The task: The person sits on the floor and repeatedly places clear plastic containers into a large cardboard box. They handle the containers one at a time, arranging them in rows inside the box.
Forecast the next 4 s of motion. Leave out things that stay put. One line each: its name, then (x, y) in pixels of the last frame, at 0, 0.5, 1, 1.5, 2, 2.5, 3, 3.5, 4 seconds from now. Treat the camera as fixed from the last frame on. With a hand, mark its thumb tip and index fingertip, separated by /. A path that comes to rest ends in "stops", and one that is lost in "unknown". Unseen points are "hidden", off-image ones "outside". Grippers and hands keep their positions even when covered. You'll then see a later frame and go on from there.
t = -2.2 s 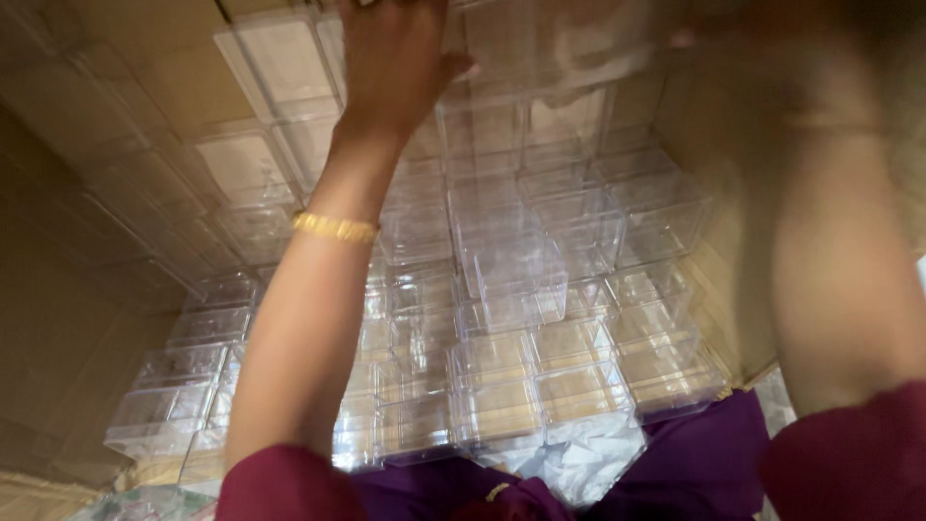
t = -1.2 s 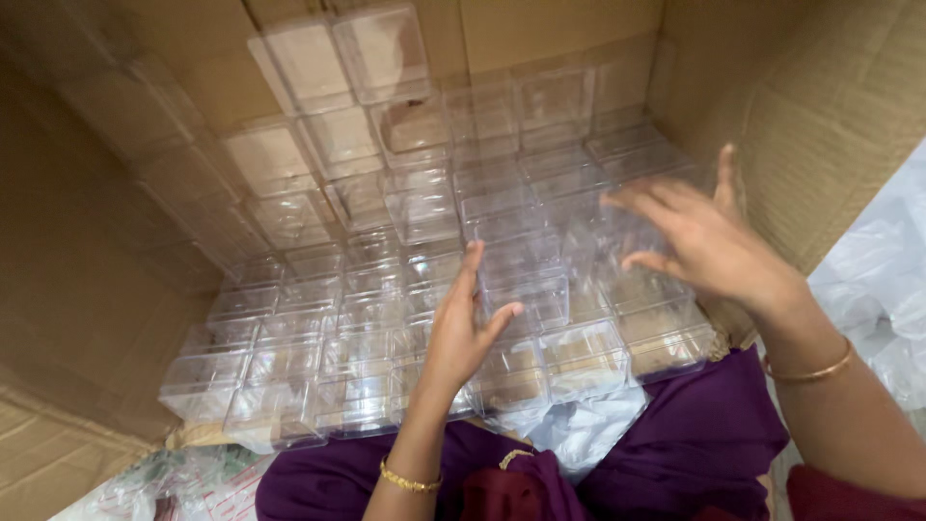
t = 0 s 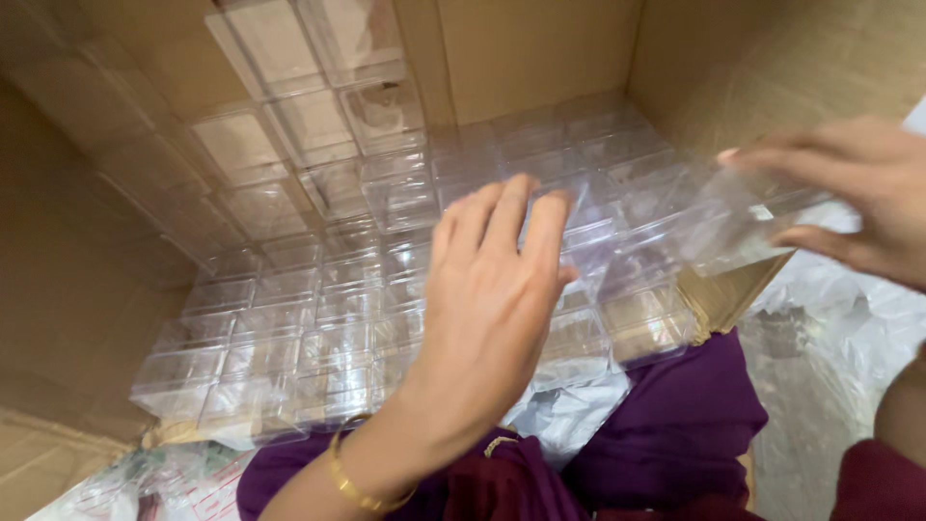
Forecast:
clear plastic container: hidden hidden (856, 283) (595, 343) (487, 382) (470, 445) hidden hidden hidden
left hand: (560, 274)/(549, 206) (516, 322)/(484, 250) (589, 298)/(571, 228) (560, 377)/(556, 291) (455, 396)/(435, 335) (421, 414)/(454, 362) (433, 299)/(422, 262) (406, 217)/(370, 169) (455, 346)/(426, 283)
right hand: (760, 238)/(720, 150) (620, 297)/(590, 221) (770, 346)/(790, 236) (622, 382)/(629, 304) (513, 432)/(529, 318) (493, 520)/(464, 377) (641, 260)/(743, 213) (679, 258)/(821, 176) (388, 53)/outside

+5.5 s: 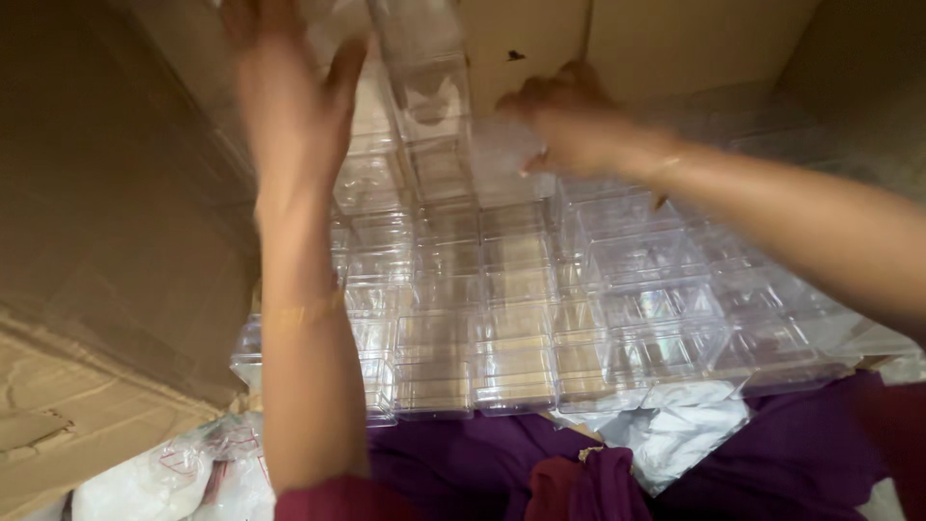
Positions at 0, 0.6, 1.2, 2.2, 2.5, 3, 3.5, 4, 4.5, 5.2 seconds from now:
clear plastic container: (430, 98) (433, 99) (519, 175) hidden hidden hidden hidden hidden hidden hidden
clear plastic container: hidden hidden hidden hidden hidden (280, 134) (453, 187) hidden hidden hidden
clear plastic container: hidden hidden hidden hidden hidden hidden hidden hidden (320, 196) (349, 213)
left hand: (366, 40)/outside (412, 130)/(371, 89) (508, 310)/(492, 244) (465, 195)/(499, 199) (329, 137)/(318, 111) (281, 156)/(170, 123) (446, 215)/(443, 141) (322, 202)/(323, 195) (297, 226)/(287, 167) (337, 222)/(297, 153)
right hand: (525, 174)/(501, 101) (455, 116)/(438, 51) (523, 187)/(520, 159) (579, 358)/(535, 283) (415, 193)/(411, 156) (467, 171)/(425, 124) (466, 102)/(444, 73) (276, 101)/(264, 44) (420, 163)/(414, 103) (395, 151)/(388, 91)

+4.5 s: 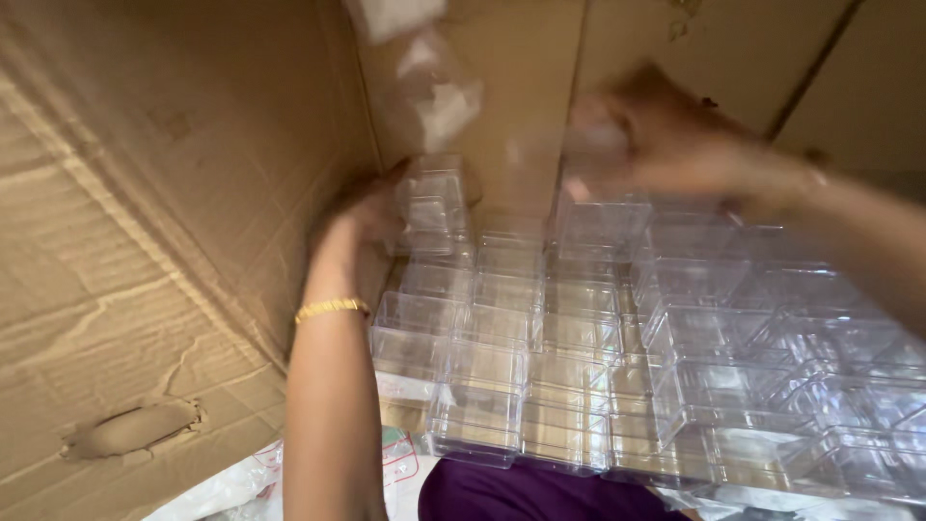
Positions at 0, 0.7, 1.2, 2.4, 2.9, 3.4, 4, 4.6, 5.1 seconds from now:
clear plastic container: (431, 205) (459, 228) (472, 215) hidden hidden hidden hidden hidden hidden
clear plastic container: hidden (403, 109) (403, 109) (403, 109) (521, 215) (675, 445) stops
left hand: (404, 231)/(405, 171) (448, 234)/(422, 159) (459, 237)/(456, 153) (622, 427)/(581, 302) (453, 451)/(392, 387) (597, 451)/(597, 408) outside outside/(716, 517) outside
right hand: (576, 195)/(574, 134) (527, 176)/(535, 115) (542, 178)/(541, 90) (440, 194)/(419, 108) (559, 257)/(538, 144) (731, 476)/(735, 418) outside/(775, 520) outside (731, 518)/(710, 484)

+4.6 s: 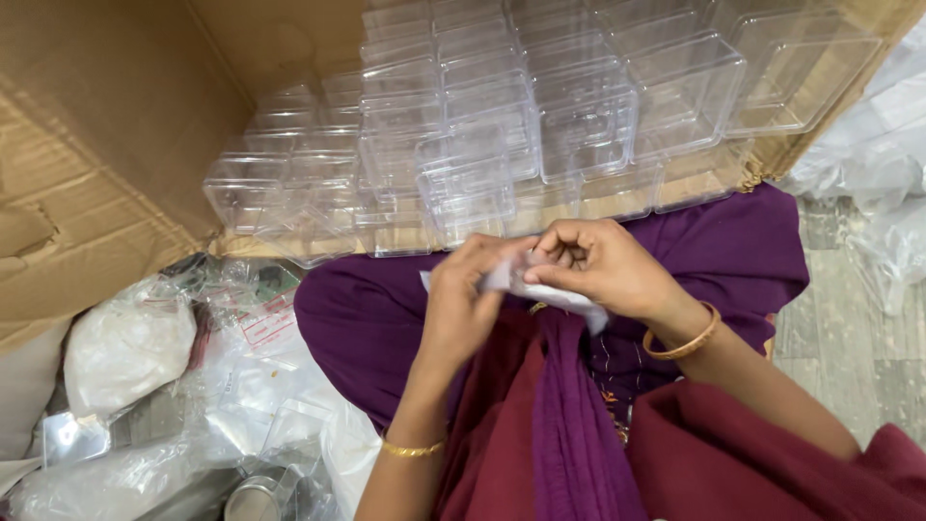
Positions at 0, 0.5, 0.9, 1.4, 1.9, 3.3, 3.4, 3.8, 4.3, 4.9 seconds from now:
clear plastic bag: (535, 287) (527, 291) (516, 306) (490, 245) (713, 356) (841, 226) (841, 226) hidden hidden hidden
clear plastic bag: hidden hidden hidden hidden hidden (684, 309) (682, 308) (836, 251) (863, 333) (819, 352)
left hand: (500, 278)/(516, 239) (510, 249)/(485, 261) (447, 265)/(453, 287) (439, 186)/(441, 166) (662, 285)/(659, 275) (687, 268)/(694, 260) (691, 260)/(699, 261) (779, 153)/(756, 137) (795, 238)/(811, 207) (772, 271)/(766, 250)
right hand: (535, 277)/(538, 270) (544, 253)/(533, 238) (610, 248)/(607, 290) (559, 171)/(544, 146) (765, 298)/(698, 309) (742, 273)/(734, 259) (752, 274)/(746, 262) outside outside (883, 338)/(836, 320)

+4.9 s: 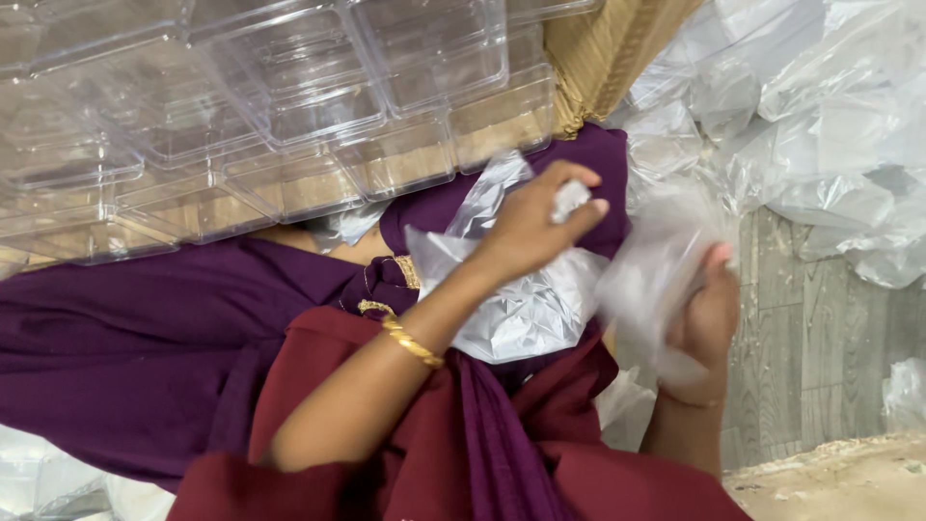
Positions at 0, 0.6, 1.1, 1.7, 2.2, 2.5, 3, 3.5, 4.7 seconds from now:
clear plastic bag: (658, 282) (717, 202) hidden hidden hidden hidden hidden hidden hidden
clear plastic bag: hidden (543, 280) (504, 186) (602, 284) (719, 204) stops
clear plastic bag: hidden hidden hidden hidden hidden (567, 259) (512, 272) (463, 312) (579, 322)
left hand: (597, 214)/(593, 188) (571, 212)/(581, 213) (427, 121)/(406, 116) (536, 188)/(540, 177) (596, 207)/(604, 202) (581, 202)/(601, 201) (505, 215)/(524, 215) (417, 240)/(436, 264) (549, 226)/(546, 207)
right hand: (709, 267)/(674, 249) (601, 246)/(593, 236) (625, 82)/(638, 87) (651, 183)/(642, 175) (762, 246)/(747, 228) (642, 256)/(634, 215) (547, 221)/(546, 207) (530, 219)/(514, 249) (646, 256)/(607, 237)

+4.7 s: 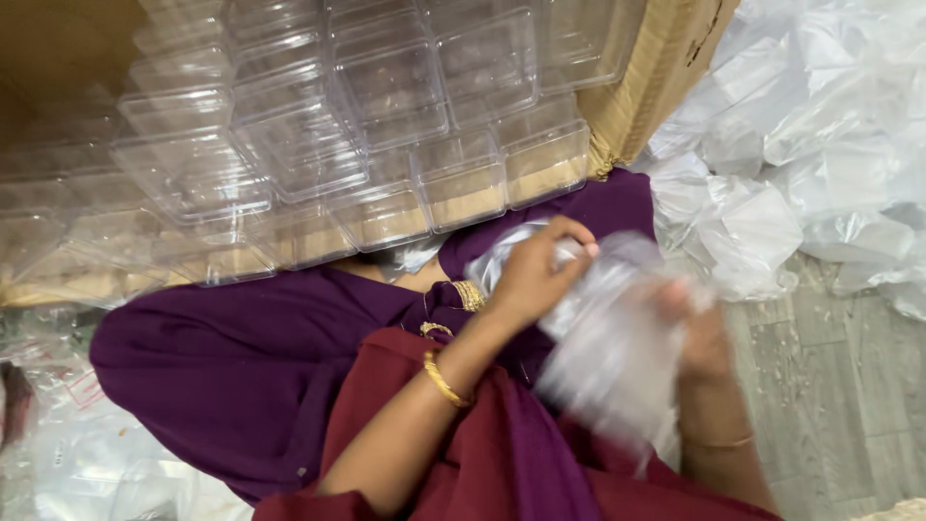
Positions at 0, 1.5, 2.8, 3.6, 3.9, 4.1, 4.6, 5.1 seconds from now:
clear plastic bag: hidden hidden (543, 312) (477, 338) (497, 280) (513, 249) (562, 300) (545, 344)
left hand: (590, 259)/(586, 243) (536, 173)/(525, 140) (489, 222)/(525, 218) (436, 281)/(451, 292) (448, 202)/(439, 206) (430, 187)/(417, 156) (471, 216)/(474, 207) (552, 228)/(554, 221)
right hand: (680, 284)/(642, 271) (638, 135)/(629, 125) unknown

